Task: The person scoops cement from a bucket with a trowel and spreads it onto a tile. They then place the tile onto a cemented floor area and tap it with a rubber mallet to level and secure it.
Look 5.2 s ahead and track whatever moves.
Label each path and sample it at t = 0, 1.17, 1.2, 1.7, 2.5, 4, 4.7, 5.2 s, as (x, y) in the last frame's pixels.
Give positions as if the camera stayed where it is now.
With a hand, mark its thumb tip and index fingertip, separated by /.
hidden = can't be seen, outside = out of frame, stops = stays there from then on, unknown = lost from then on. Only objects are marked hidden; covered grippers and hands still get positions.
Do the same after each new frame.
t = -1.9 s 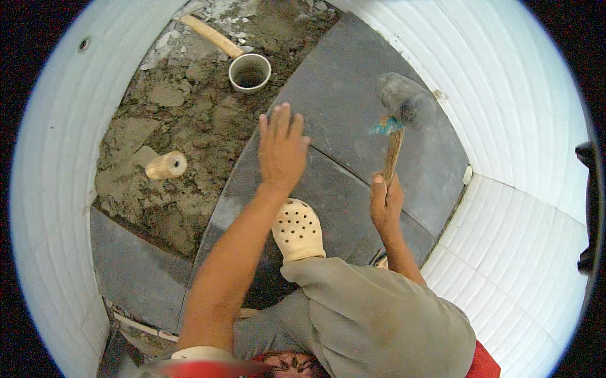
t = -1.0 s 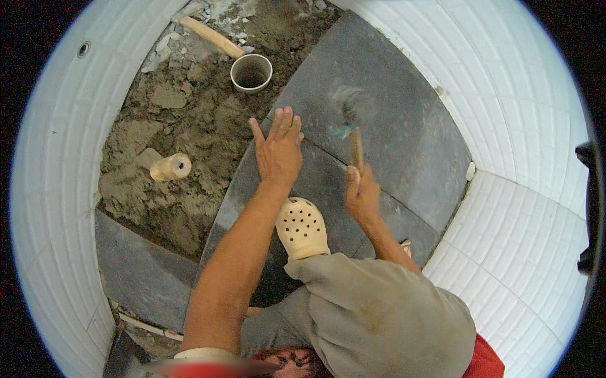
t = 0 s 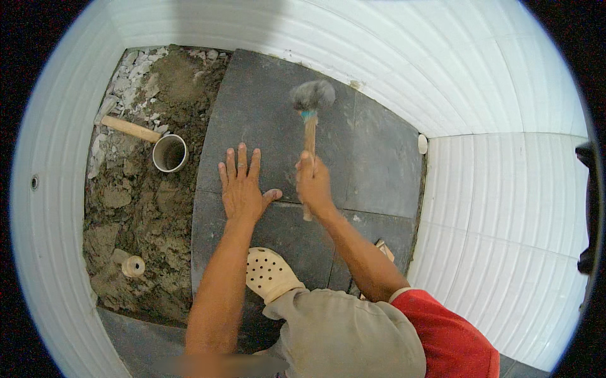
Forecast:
rubber mallet with wooden handle: (311, 121) (349, 131) (331, 142) (300, 151) (296, 121) (330, 146) (311, 158) (316, 162)
left hand: (279, 193)/(257, 149) (264, 197)/(242, 172) (263, 197)/(242, 172) (261, 194)/(242, 173) (263, 193)/(242, 172) (253, 193)/(236, 172) (251, 206)/(234, 182) (251, 203)/(234, 179)
right hand: (306, 154)/(300, 167) (322, 176)/(317, 177) (312, 183)/(310, 182) (304, 188)/(308, 186) (300, 179)/(299, 175) (322, 191)/(321, 193) (309, 196)/(311, 192) (299, 192)/(303, 186)

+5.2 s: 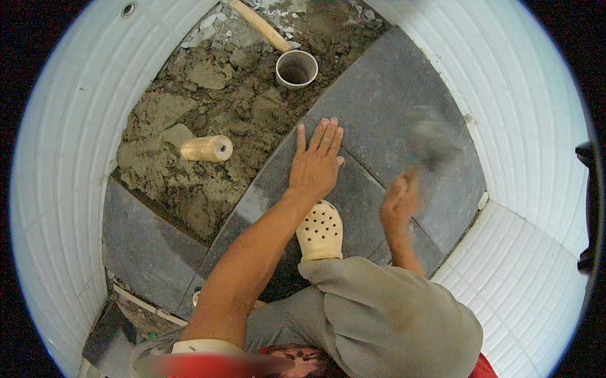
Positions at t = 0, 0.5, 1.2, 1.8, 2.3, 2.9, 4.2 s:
rubber mallet with wooden handle: (421, 161) (398, 140) (412, 137) (387, 148) (385, 145) (415, 137) (469, 118)
left hand: (341, 159)/(340, 129) (341, 155)/(339, 126) (340, 158)/(339, 129) (338, 152)/(336, 126) (355, 149)/(351, 105) (355, 150)/(349, 106) (374, 155)/(385, 106)
right hand: (396, 176)/(396, 173) (384, 170)/(391, 156) (389, 166)/(389, 166) (378, 173)/(380, 177) (378, 179)/(379, 181) (403, 163)/(404, 169) (431, 142)/(423, 145)

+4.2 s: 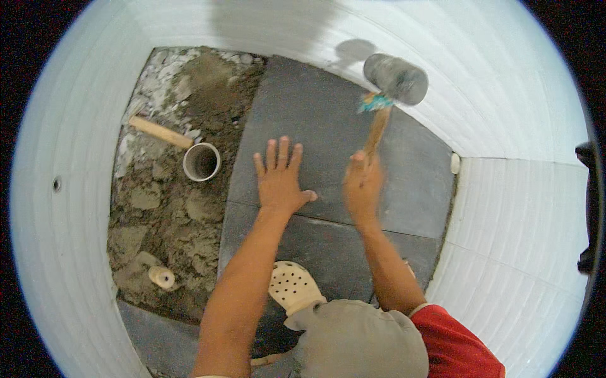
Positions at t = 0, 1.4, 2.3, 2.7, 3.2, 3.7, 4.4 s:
rubber mallet with wooden handle: (383, 108) (402, 107) (382, 109) (387, 113) (382, 132) (393, 166) (449, 175)
left hand: (311, 195)/(298, 145) (326, 195)/(322, 139) (326, 192)/(323, 139) (328, 191)/(323, 138) (322, 195)/(300, 160) (294, 221)/(278, 195) (306, 205)/(282, 171)
right hand: (353, 159)/(351, 163) (373, 159)/(372, 164) (366, 160)/(365, 166) (363, 162)/(363, 167) (372, 182)/(368, 187) (355, 197)/(355, 194) (392, 220)/(383, 213)

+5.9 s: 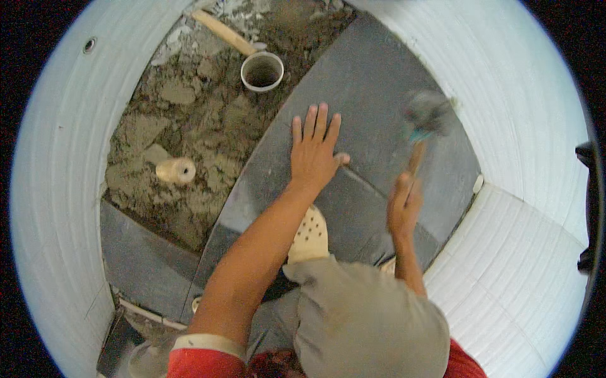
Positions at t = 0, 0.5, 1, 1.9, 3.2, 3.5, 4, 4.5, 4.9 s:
rubber mallet with wooden handle: (421, 138) (464, 119) (386, 116) (432, 89) (413, 101) (487, 105) (445, 109) (436, 105) (424, 120)
right hand: (397, 183)/(397, 180) (410, 154)/(404, 151) (388, 146)/(389, 143) (398, 138)/(393, 142) (398, 140)/(391, 148) (443, 138)/(433, 130) (416, 131)/(414, 134) (414, 138)/(405, 145) (421, 142)/(415, 150)

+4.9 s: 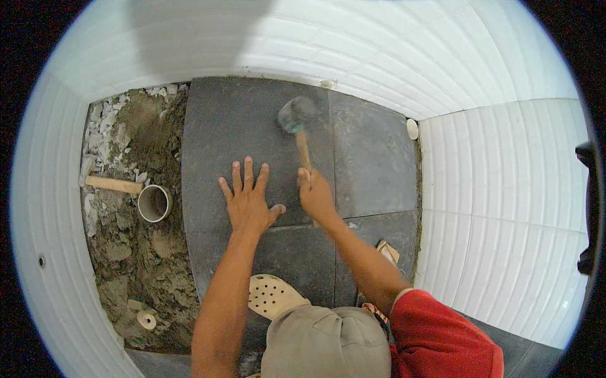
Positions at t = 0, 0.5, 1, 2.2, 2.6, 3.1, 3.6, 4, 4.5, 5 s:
rubber mallet with wooden handle: (300, 135) (322, 95) (311, 105) (275, 129) (253, 136) (253, 160) (280, 160) (351, 133) (361, 161) (326, 171)
right hand: (308, 160)/(313, 166) (308, 146)/(309, 155) (307, 142)/(310, 154) (287, 179)/(289, 184) (273, 192)/(278, 191) (272, 191)/(279, 190) (291, 191)/(295, 191) (353, 183)/(345, 186) (347, 208)/(343, 212) (315, 206)/(316, 209)

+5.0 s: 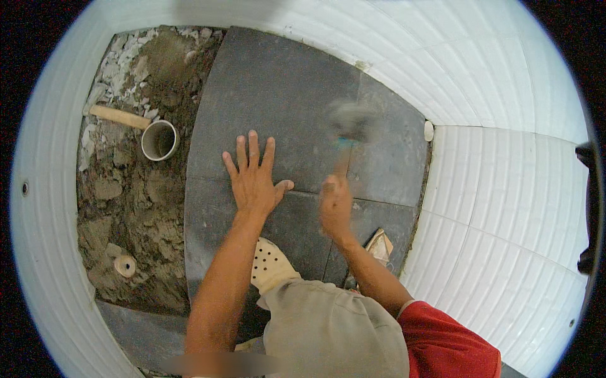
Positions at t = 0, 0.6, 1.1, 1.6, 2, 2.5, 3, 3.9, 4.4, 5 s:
rubber mallet with wooden handle: (347, 144) (412, 69) (373, 73) (399, 83) (402, 84) (395, 82) (358, 81) (372, 105) (355, 124) (310, 160)
left hand: (289, 182)/(271, 140) (293, 142)/(287, 89) stops
right hand: (329, 176)/(327, 180) (384, 115)/(369, 113) (357, 113)/(341, 120) (363, 121)/(343, 127) (364, 124)/(343, 130) (374, 118)/(364, 122) (343, 121)/(342, 129) (342, 133)/(340, 140) (343, 165)/(345, 170) (319, 201)/(324, 201)

